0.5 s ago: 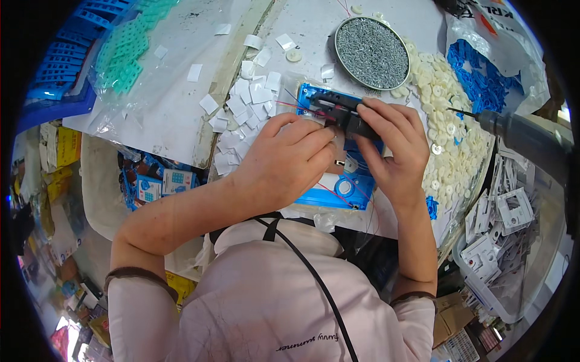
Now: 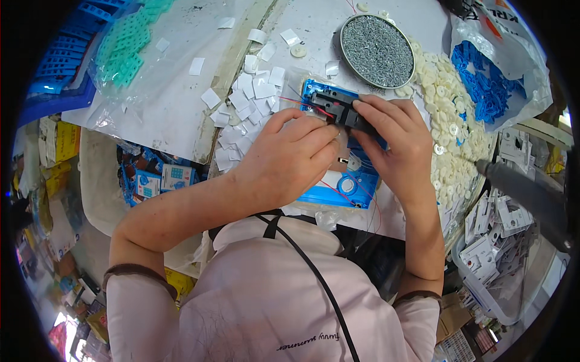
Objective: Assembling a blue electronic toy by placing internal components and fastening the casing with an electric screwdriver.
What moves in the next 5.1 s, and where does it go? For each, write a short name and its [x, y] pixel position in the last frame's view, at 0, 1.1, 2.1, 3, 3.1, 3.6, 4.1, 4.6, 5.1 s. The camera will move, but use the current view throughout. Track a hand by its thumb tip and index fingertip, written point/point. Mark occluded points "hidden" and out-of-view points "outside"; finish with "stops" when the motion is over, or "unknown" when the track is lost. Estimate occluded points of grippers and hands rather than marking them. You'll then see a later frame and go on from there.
blue toy casing with circuit board: [341, 148] [340, 146] [353, 154] [345, 150] [344, 149] [341, 146] [341, 146] [342, 150] [355, 145]
black plastic mechanism: [346, 110] [346, 106] [367, 114] [362, 113] [359, 113] [356, 112] [356, 112] [360, 112] [367, 99]
grey electric screwdriver: [533, 197] [533, 197] [532, 156] [536, 150] [526, 152] [503, 136] [504, 136] [494, 101] [535, 153]
left hand: [322, 167]/[335, 146] [322, 167]/[336, 148] [372, 87]/[377, 81] [337, 154]/[364, 128] [335, 151]/[362, 123] [337, 154]/[362, 125] [338, 154]/[362, 126] [340, 145]/[366, 114] [340, 112]/[360, 91]
right hand: [362, 131]/[361, 103] [366, 126]/[363, 98] [549, 177]/[552, 103] [495, 117]/[510, 83] [471, 104]/[486, 76] [440, 91]/[453, 65] [435, 90]/[449, 65] [418, 78]/[430, 64] [517, 120]/[522, 104]

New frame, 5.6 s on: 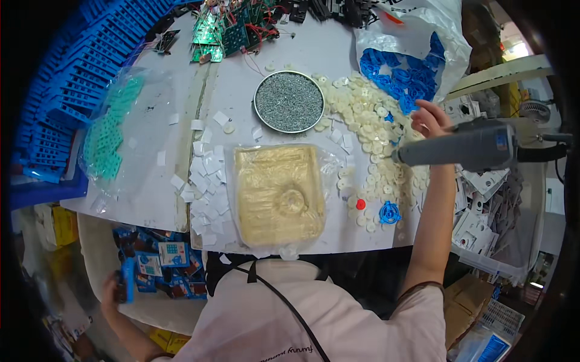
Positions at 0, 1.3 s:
left hand: [115, 278]/[117, 271] [316, 238]/[306, 229]
right hand: [423, 108]/[418, 99] [333, 229]/[337, 209]

